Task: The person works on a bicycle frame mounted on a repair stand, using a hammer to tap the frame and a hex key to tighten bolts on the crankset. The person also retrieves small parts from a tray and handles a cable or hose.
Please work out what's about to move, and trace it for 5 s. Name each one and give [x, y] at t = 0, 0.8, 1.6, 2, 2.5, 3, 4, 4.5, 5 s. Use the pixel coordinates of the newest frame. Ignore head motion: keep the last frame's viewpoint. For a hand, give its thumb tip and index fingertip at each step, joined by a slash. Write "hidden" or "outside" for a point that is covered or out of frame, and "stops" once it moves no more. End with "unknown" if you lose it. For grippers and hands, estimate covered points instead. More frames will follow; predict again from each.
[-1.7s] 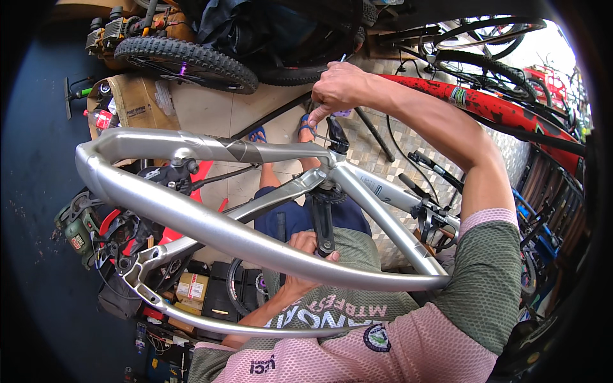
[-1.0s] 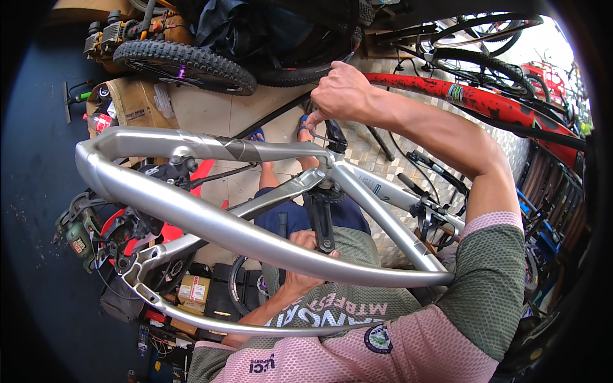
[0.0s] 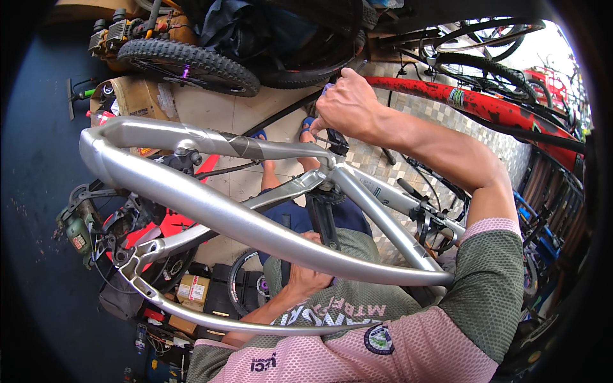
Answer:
long L-shaped hex key: [324, 107] [352, 97] [384, 131] [385, 130] [377, 141] [379, 145] [380, 144] [386, 128] [357, 89]
black crankset with purple pedals: [325, 207] [307, 205] [302, 195] [302, 195] [302, 197] [301, 201] [300, 199] [301, 203] [315, 203]
left hand: [341, 257]/[329, 250] [292, 238]/[275, 224] [258, 213]/[251, 202] [266, 208]/[251, 202] [264, 207]/[248, 201] [268, 210]/[258, 205] [273, 214]/[258, 204] [285, 227]/[267, 211] [314, 250]/[293, 228]
right hand: [319, 134]/[341, 117] [332, 140]/[339, 131] [359, 169]/[365, 162] [359, 172]/[366, 158] [371, 162]/[392, 136] [370, 163]/[391, 142] [371, 163]/[386, 149] [364, 171]/[372, 163] [311, 108]/[323, 103]

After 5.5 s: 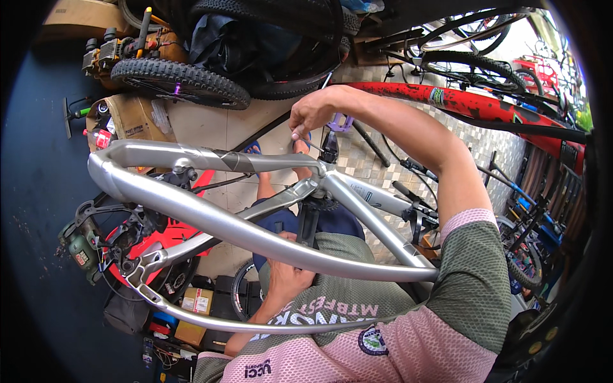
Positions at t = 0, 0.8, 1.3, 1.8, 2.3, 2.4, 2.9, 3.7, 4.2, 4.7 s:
long L-shaped hex key: [312, 109] [307, 127] [313, 107] [308, 105] [311, 109] [311, 112] [315, 115] [315, 116] [308, 100] [330, 183]
black crankset with purple pedals: [311, 211] [310, 213] [310, 212] [310, 213] [315, 212] [315, 211] [316, 212] [316, 213] [312, 223] [296, 212]
left hand: [317, 259]/[297, 240] [314, 258]/[298, 240] [315, 259]/[297, 240] [316, 257]/[298, 239] [320, 259]/[314, 250] [323, 260]/[320, 251] [332, 258]/[325, 248] [333, 259]/[326, 249] [322, 254]/[311, 237] [283, 255]/[262, 220]
right hand: [292, 142]/[305, 140] [294, 149]/[302, 150] [297, 146]/[307, 144] [301, 151]/[306, 143] [314, 104]/[331, 85] [313, 106]/[329, 89] [317, 116]/[338, 100] [317, 118]/[338, 104] [303, 122]/[308, 112] unknown

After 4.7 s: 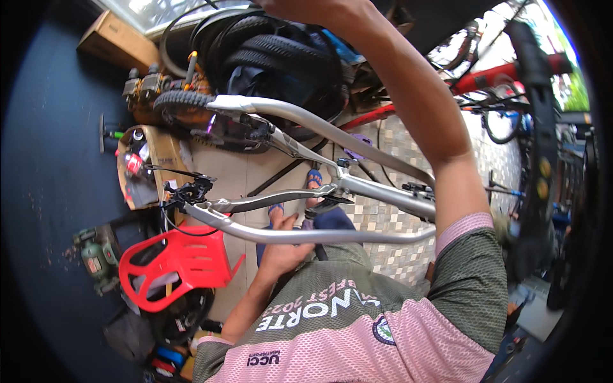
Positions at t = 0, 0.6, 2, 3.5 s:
long L-shaped hex key: [350, 157] [429, 273] [409, 291] [361, 318]
black crankset with purple pedals: [324, 204] [327, 207] [368, 230] [329, 181]
left hand: [315, 241]/[295, 215] [276, 205]/[274, 204] [339, 222]/[338, 220] [317, 206]/[313, 202]
right hand: outside [429, 286]/[434, 272] [408, 300]/[409, 293] [356, 324]/[360, 319]

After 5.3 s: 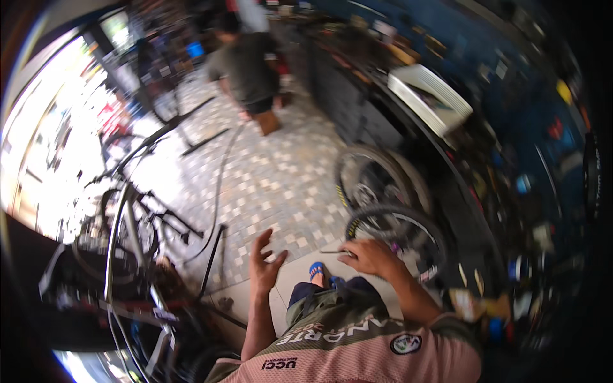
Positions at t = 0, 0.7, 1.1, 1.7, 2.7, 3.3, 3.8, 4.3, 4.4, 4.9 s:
long L-shaped hex key: [341, 253] [462, 181] hidden hidden hidden hidden hidden hidden hidden hidden
purple-grey cloth rag: hidden hidden hidden hidden [518, 166] [375, 247] [388, 269] [513, 142] [521, 127] [501, 152]
left hand: [284, 251]/[275, 238] [336, 221]/[338, 230] [352, 251]/[350, 257] [352, 263]/[347, 265] [367, 255]/[363, 249] [367, 257]/[365, 244] [395, 259]/[391, 246] [440, 250]/[436, 247] [423, 266]/[417, 264] [425, 260]/[421, 259]
right hand: [340, 260]/[344, 251] [459, 183]/[460, 177] [465, 170]/[468, 166] [476, 166]/[481, 176] [538, 125]/[537, 122] [367, 288]/[365, 260] [400, 277]/[408, 253] [515, 147]/[515, 140] [523, 133]/[528, 129] [501, 172]/[503, 165]

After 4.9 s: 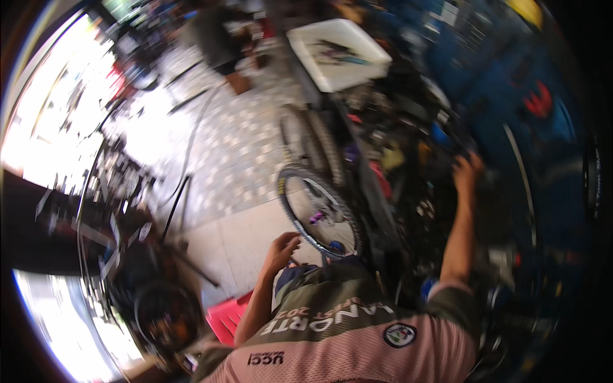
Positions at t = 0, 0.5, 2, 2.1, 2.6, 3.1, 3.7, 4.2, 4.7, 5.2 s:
purple-grey cloth rag: [460, 139] [419, 145] hidden hidden hidden hidden hidden hidden hidden hidden
white plastic basket tray: [338, 54] [338, 54] [338, 54] [338, 54] [340, 53] [397, 119] [420, 168] stops
bunch of small purple bike parts: [327, 54] [327, 54] [327, 54] [327, 54] [327, 54] [327, 54] [327, 54] [327, 54] [404, 161] [399, 158]
left hand: [296, 238]/[299, 236] [291, 207]/[317, 203] [279, 230]/[290, 231] [273, 235]/[283, 235] [233, 261]/[243, 260] [252, 227]/[260, 228] [313, 222]/[316, 222] [312, 228]/[315, 228] [296, 239]/[298, 239] [304, 239]/[306, 238]
right hand: [456, 165]/[460, 156] [431, 121]/[437, 106] [346, 96]/[346, 102] [336, 77]/[336, 92] [341, 76]/[335, 80] [444, 171]/[429, 168] [462, 209]/[471, 204] [413, 173]/[415, 153] [408, 169]/[407, 155] [409, 158]/[409, 151]

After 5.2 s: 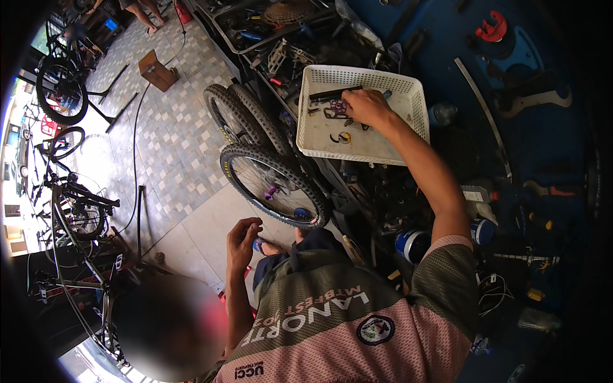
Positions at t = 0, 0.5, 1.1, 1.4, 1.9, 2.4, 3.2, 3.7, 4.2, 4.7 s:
bunch of small purple bike parts: [339, 108] [336, 106] [355, 96] [276, 206] [257, 225] [242, 230] [241, 239] [240, 242] stops
left hand: [255, 224]/[259, 222] [255, 222]/[258, 220] [244, 212]/[262, 206] [250, 180]/[274, 179] [246, 203]/[252, 216] [231, 211]/[237, 221] [229, 222]/[235, 231] [227, 223]/[234, 233] [225, 226]/[232, 236] [225, 229]/[231, 238]
right hand: [348, 106]/[346, 99] [340, 93]/[349, 95] [338, 84]/[335, 86] [267, 198]/[266, 183] [311, 116]/[313, 106] [311, 110]/[312, 106] [341, 141]/[341, 129] [345, 135]/[343, 123] [343, 128]/[345, 122] [345, 93]/[348, 94]

